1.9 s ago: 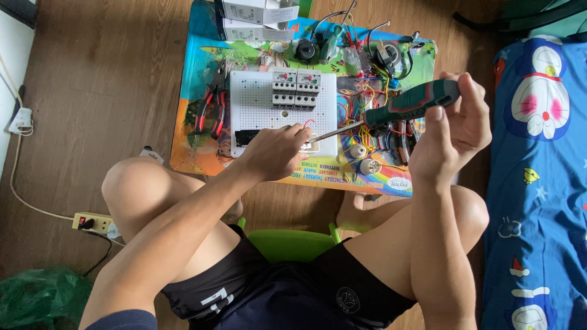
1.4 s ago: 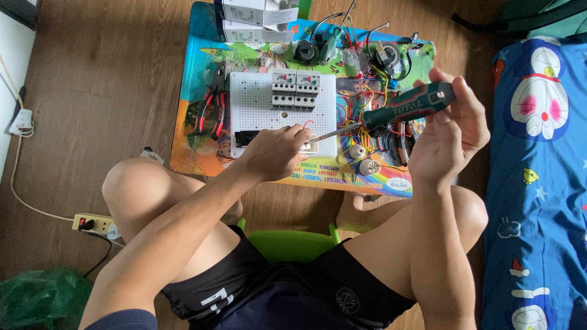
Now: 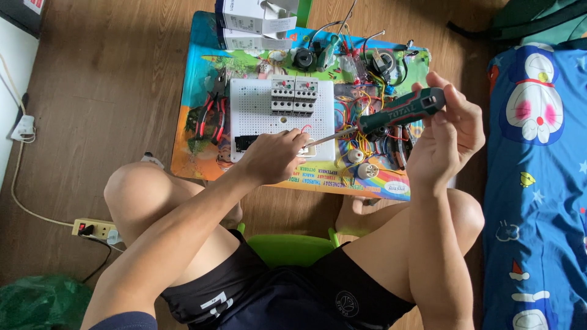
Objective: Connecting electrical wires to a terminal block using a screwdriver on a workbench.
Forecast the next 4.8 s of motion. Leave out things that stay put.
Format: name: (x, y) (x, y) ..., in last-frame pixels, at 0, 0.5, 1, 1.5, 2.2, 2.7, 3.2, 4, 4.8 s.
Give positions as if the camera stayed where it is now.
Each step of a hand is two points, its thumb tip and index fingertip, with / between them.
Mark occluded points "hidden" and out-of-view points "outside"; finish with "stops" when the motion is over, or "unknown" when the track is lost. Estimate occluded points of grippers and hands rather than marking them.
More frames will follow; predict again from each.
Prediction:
right hand: (439, 115)/(445, 94) (428, 112)/(446, 94) (425, 111)/(448, 95) (434, 111)/(449, 94) (432, 112)/(455, 96) (436, 114)/(448, 100) (424, 115)/(452, 100) (414, 120)/(446, 100) (423, 122)/(454, 98)

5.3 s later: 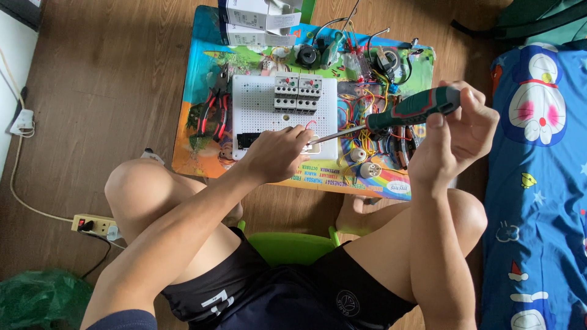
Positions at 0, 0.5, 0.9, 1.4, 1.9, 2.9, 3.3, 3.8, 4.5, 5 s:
left hand: (306, 159)/(302, 142) (307, 159)/(303, 143) (308, 160)/(302, 143) (309, 160)/(304, 141) (308, 160)/(305, 142) (308, 159)/(304, 142) (307, 157)/(306, 135) (308, 156)/(308, 136) (307, 153)/(308, 132) (303, 148)/(308, 128)
right hand: (437, 116)/(463, 98) (453, 116)/(461, 100) (441, 117)/(463, 98) (447, 122)/(459, 93) (429, 118)/(457, 95) (419, 130)/(462, 94) (437, 121)/(465, 87) (415, 129)/(469, 95) (433, 129)/(466, 101) (448, 132)/(466, 102)

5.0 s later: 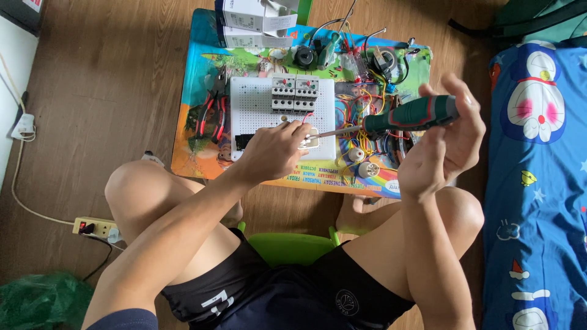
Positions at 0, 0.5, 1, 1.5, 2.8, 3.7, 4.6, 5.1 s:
green and red screwdriver: (382, 122) (381, 126) (380, 129) (403, 137) (359, 136) (351, 140) stops
small white switch with red wires: (306, 138) (306, 139) (306, 139) (311, 132) (316, 131) stops
left hand: (301, 148)/(305, 128) (293, 144)/(307, 129) (294, 145)/(306, 130) (309, 145)/(306, 118) (314, 147)/(313, 115) (318, 148)/(313, 123) (315, 150)/(315, 115) (291, 122)/(295, 137)
right hand: (442, 130)/(459, 100) (419, 129)/(457, 103) (405, 136)/(475, 95) (385, 115)/(408, 104) (338, 120)/(346, 115) (334, 121)/(334, 124) (327, 125)/(331, 130) (331, 126)/(336, 131)

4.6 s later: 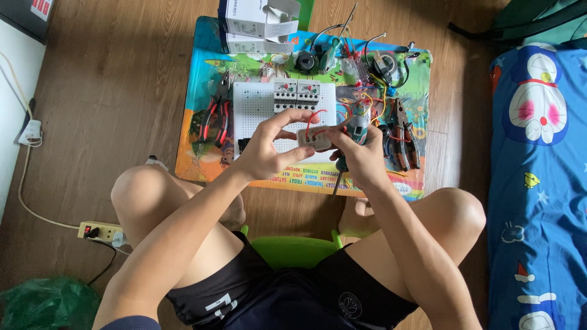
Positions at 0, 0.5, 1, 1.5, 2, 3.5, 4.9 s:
green and red screwdriver: (349, 145) (351, 145) (357, 145) (358, 147) (359, 147) (354, 144) (361, 149)
small white switch with red wires: (316, 138) (317, 139) (322, 134) (318, 142) (318, 145) (302, 141) (299, 138)
left hand: (317, 153)/(317, 119) (293, 126)/(297, 141) (290, 140)/(296, 133) (290, 157)/(294, 146) (297, 148)/(299, 163) (297, 164)/(306, 126) (296, 159)/(304, 125)
right hand: (328, 129)/(332, 133) (332, 130)/(338, 135) (337, 128)/(342, 134) (331, 137)/(339, 139) (334, 141)/(341, 140) (325, 146)/(335, 141) (333, 142)/(333, 137)

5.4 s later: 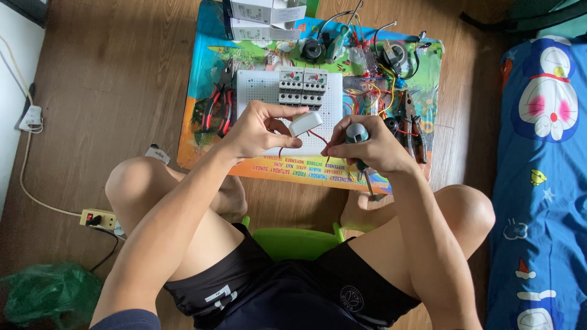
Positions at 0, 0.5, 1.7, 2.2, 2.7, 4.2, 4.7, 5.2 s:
green and red screwdriver: (360, 148) (371, 134) (359, 133) (349, 138) stops
small white switch with red wires: (305, 123) (304, 131) (298, 136) stops
left hand: (302, 146)/(307, 108) (292, 134)/(308, 127) (295, 144)/(300, 130) (290, 144)/(297, 131) (269, 128)/(272, 126) (272, 137)/(282, 134) (274, 128)/(286, 119) (271, 128)/(283, 121)
right hand: (327, 157)/(331, 143) (337, 135)/(331, 129) (335, 140)/(318, 128) (310, 144)/(304, 131) stops

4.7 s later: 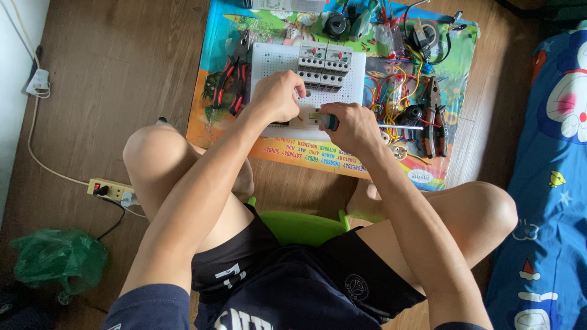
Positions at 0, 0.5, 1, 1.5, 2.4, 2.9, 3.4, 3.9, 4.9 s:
green and red screwdriver: (369, 125) (368, 124) (368, 124) (367, 122) (368, 124) (435, 97) (358, 108) (354, 109) (351, 109)
left hand: (289, 108)/(302, 99) (286, 108)/(299, 102) (288, 105)/(299, 103) (288, 105)/(297, 104) (303, 125)/(304, 119) (310, 125)/(304, 124) (309, 123)/(309, 120) stops
right hand: (328, 127)/(323, 114) (328, 126)/(323, 115) (327, 126)/(323, 115) (325, 126)/(319, 115) (323, 127)/(322, 116) (458, 88)/(479, 38) (372, 101)/(383, 80) (368, 103)/(377, 81) (361, 102)/(374, 81)

